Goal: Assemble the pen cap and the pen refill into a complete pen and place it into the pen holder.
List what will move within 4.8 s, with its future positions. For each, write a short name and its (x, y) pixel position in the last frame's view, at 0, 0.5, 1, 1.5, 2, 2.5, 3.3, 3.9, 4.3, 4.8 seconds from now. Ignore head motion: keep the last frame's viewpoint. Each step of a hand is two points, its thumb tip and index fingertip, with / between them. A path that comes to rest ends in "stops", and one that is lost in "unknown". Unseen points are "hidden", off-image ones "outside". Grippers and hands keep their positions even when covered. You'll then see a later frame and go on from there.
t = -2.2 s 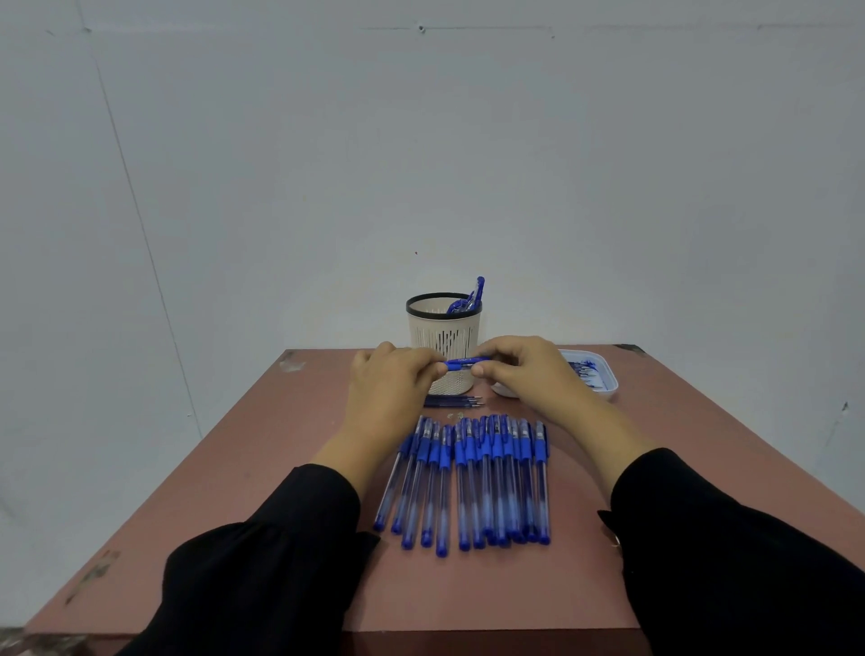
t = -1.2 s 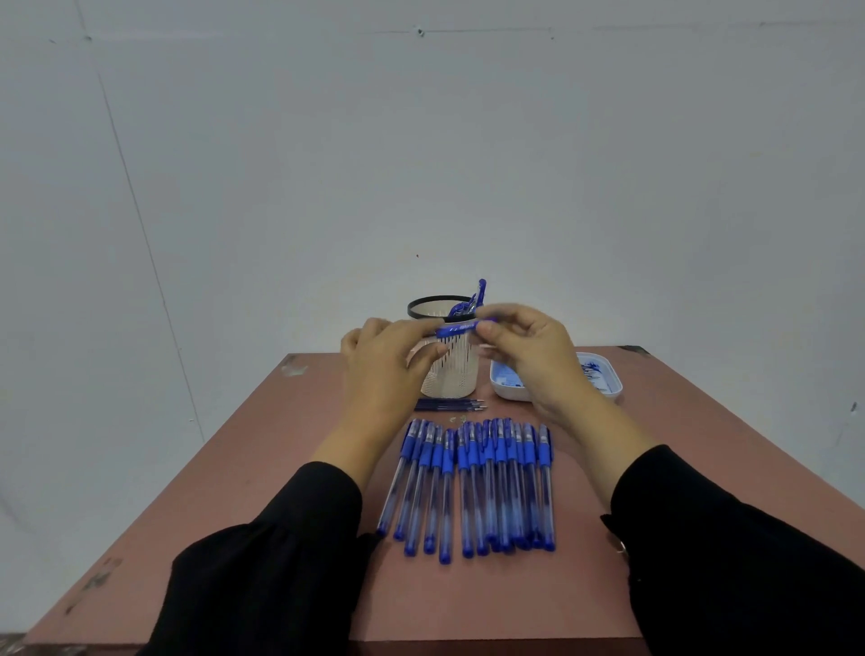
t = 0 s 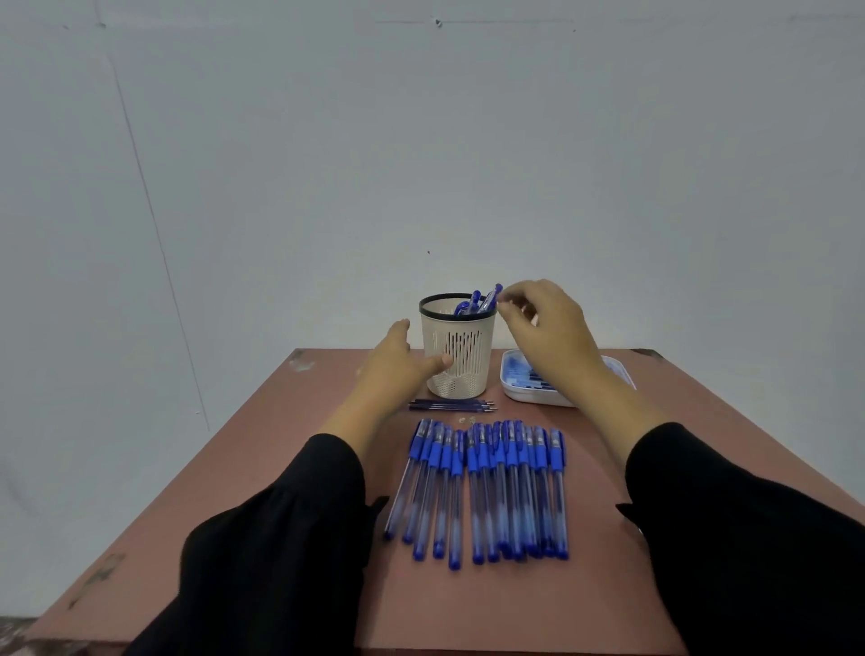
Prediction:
blue gel pen: (406, 482) (403, 481) (380, 471) (413, 401) (412, 397) (381, 392) (422, 383) stops
clear pen cap with blue clip: (420, 431) (419, 429) (417, 426) (473, 390) (482, 389) (520, 405) hidden hidden hidden (525, 410)
left hand: (453, 352)/(406, 316) (428, 429)/(406, 444) (417, 429)/(399, 434) (472, 390)/(469, 394) (482, 387)/(482, 377) (437, 363)/(439, 365) (462, 379)/(466, 371) (464, 376)/(467, 367) stops
right hand: (504, 301)/(495, 300) (499, 389)/(499, 413) (499, 389)/(497, 411) (480, 390)/(469, 374) (483, 394)/(477, 371) (528, 400)/(520, 402) (478, 375)/(478, 402) (475, 385)/(475, 381) (476, 383)/(473, 374) (483, 372)/(478, 385)

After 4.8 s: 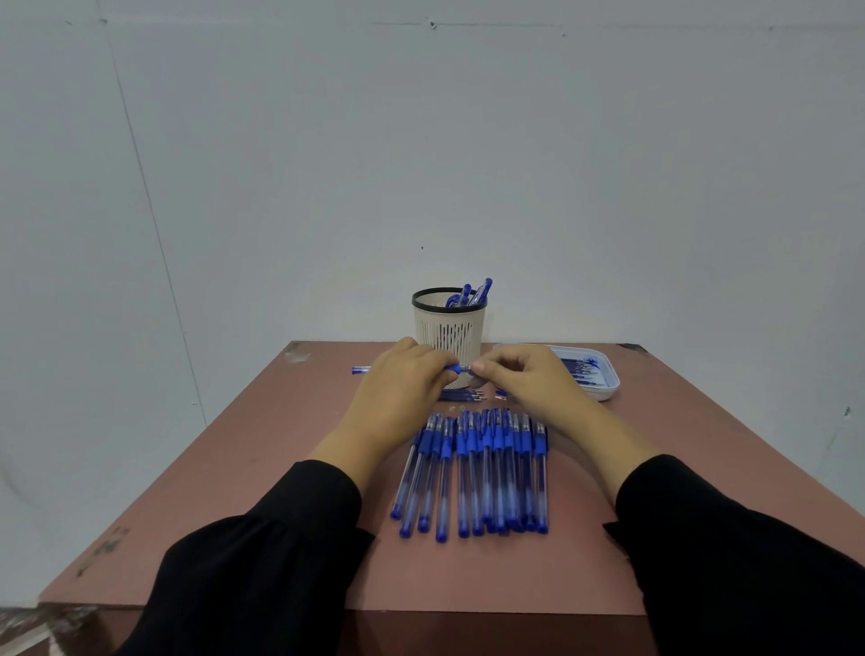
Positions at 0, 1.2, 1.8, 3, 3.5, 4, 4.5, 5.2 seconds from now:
blue gel pen: (412, 369) (400, 370) (381, 357) (358, 351) (389, 361) (397, 365) (392, 368) (392, 371)
blue ink refill: hidden (454, 369) (460, 365) (430, 395) (444, 395) stops
blue ink refill: hidden hidden hidden hidden hidden hidden (530, 359) (484, 364)
small silver pen tip: (470, 369) (513, 397) hidden hidden (509, 398) stops
left hand: (453, 363)/(456, 353) (430, 363)/(448, 347) (412, 351)/(423, 345) (382, 340)/(393, 337) (417, 352)/(427, 344) (426, 358)/(434, 352) stops
right hand: (472, 361)/(467, 374) (519, 373)/(501, 368) (497, 362)/(490, 365) (468, 389)/(475, 392) (540, 350)/(536, 349) (557, 373)/(551, 370) (542, 356)/(534, 359) (516, 358)/(502, 365)

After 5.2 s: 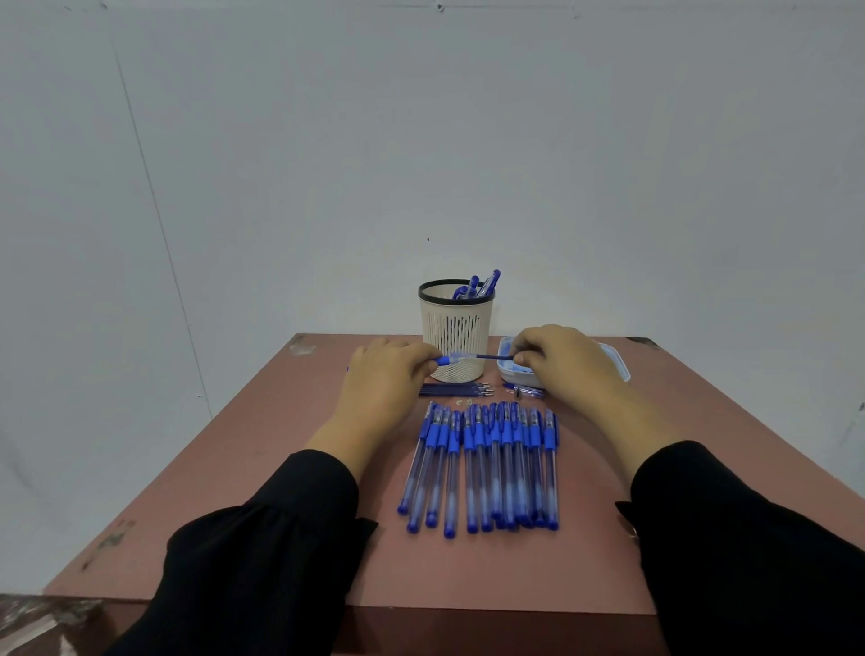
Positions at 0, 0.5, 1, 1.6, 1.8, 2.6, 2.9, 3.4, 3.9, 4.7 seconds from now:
blue ink refill: (492, 357) (494, 356) (496, 357) (491, 360) (490, 360) (488, 361) (492, 362) (465, 359) stops
right hand: (525, 351)/(510, 358) (528, 352)/(511, 358) (529, 351)/(513, 360) (523, 352)/(508, 360) (521, 355)/(508, 361) (517, 357)/(505, 365) (521, 356)/(508, 365) (504, 367)/(491, 330) (493, 356)/(484, 352) (514, 392)/(513, 394)

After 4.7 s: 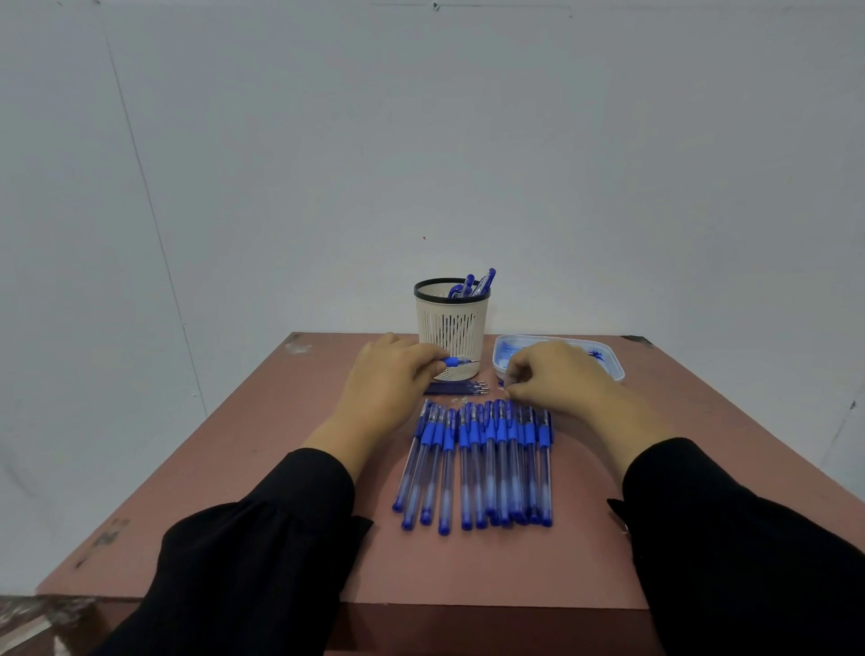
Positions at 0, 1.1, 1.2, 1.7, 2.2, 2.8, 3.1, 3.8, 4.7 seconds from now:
clear pen cap with blue clip: (516, 387) (516, 387) (516, 387) (516, 387) (516, 387) (516, 387) (516, 387) (520, 387) (486, 363)
small silver pen tip: (510, 390) (475, 358) (479, 356) (484, 356) (471, 356) (471, 352) (470, 353) (463, 354) hidden
right hand: (509, 390)/(508, 392) (475, 362)/(471, 356) (479, 359)/(475, 355) (486, 356)/(479, 347) (474, 355)/(469, 353) (473, 344)/(472, 357) (468, 352)/(469, 354) (524, 375)/(523, 379) (482, 357)/(478, 359)

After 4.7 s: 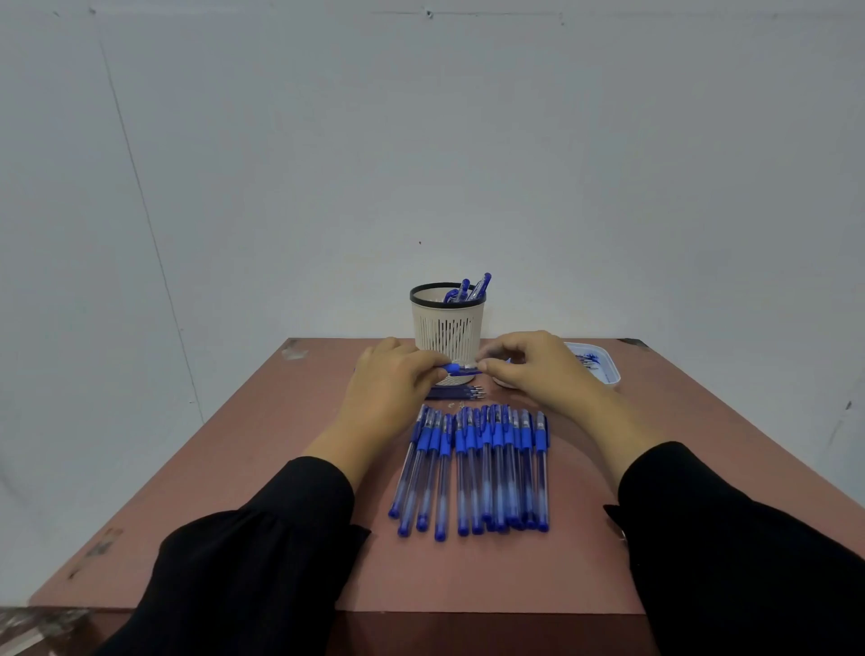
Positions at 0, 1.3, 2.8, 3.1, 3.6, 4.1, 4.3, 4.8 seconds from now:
blue gel pen: (418, 369) (449, 279) (455, 289) stops
blue gel pen: (408, 461) (408, 461) (388, 410) (401, 391) (404, 384) (384, 386) (396, 382) (414, 378)
clear pen cap with blue clip: (481, 368) (464, 258) (457, 284) stops
clear pen cap with blue clip: (422, 415) (422, 415) (407, 346) (442, 366) (468, 371) (508, 393) stops
small silver pen tip: hidden hidden hidden hidden hidden (439, 363) (451, 367) (468, 373)
left hand: (444, 359)/(449, 350) (461, 325)/(417, 299) (407, 350)/(415, 367) (437, 374)/(442, 371) (468, 368)/(445, 389) (425, 357)/(429, 356) (432, 364)/(443, 346) (450, 372)/(460, 365)
right hand: (478, 361)/(474, 363) (465, 241)/(464, 237) (488, 360)/(481, 379) (467, 368)/(456, 343) (475, 367)/(467, 361) (513, 390)/(514, 388) (515, 385)/(512, 381) (465, 373)/(468, 381)

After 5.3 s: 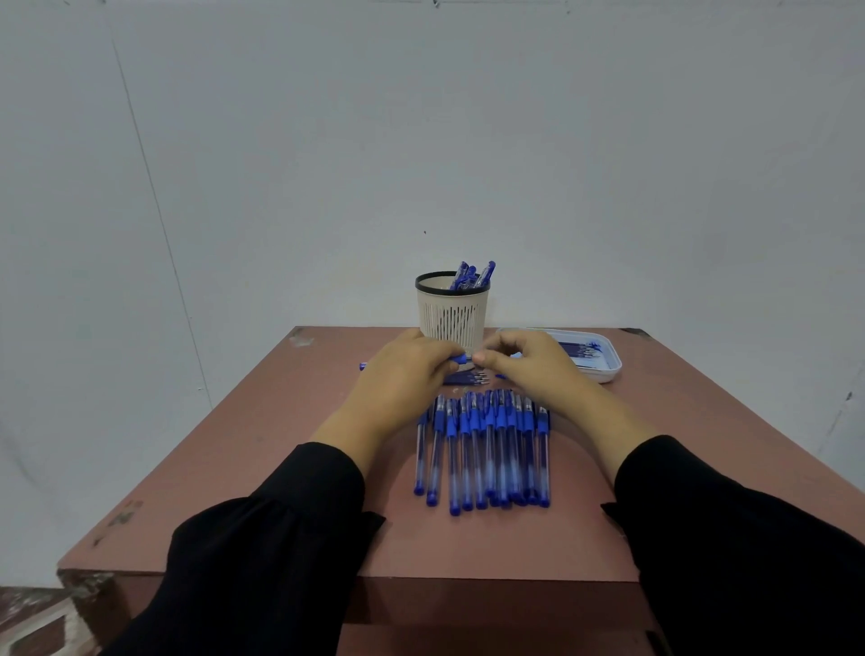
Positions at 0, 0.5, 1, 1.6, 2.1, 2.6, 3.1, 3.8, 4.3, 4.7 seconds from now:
blue gel pen: (418, 361) (418, 361) (419, 361) (404, 355) (404, 358) (408, 362) (351, 345) (360, 341) (404, 353) (409, 354)
blue ink refill: hidden hidden hidden (463, 342) (465, 347) (469, 356) (480, 350) (434, 370) (450, 375) (450, 375)
small silver pen tip: (472, 357) (474, 353) (475, 356) (515, 343) (519, 386) hidden hidden hidden (523, 385) (523, 385)
left hand: (454, 357)/(465, 349) (452, 352)/(464, 343) (454, 353)/(464, 346) (435, 342)/(442, 342) (436, 344)/(443, 344) (443, 352)/(454, 343) (384, 335)/(396, 332) (389, 327)/(398, 323) (438, 342)/(449, 331) (443, 347)/(456, 334)
right hand: (471, 355)/(472, 359) (472, 344)/(469, 360) (475, 359)/(473, 353) (516, 340)/(516, 338) (518, 387)/(510, 385) (480, 355)/(474, 346) (521, 345)/(513, 346) (463, 363)/(460, 358) (531, 342)/(527, 341) (549, 356)/(543, 354)

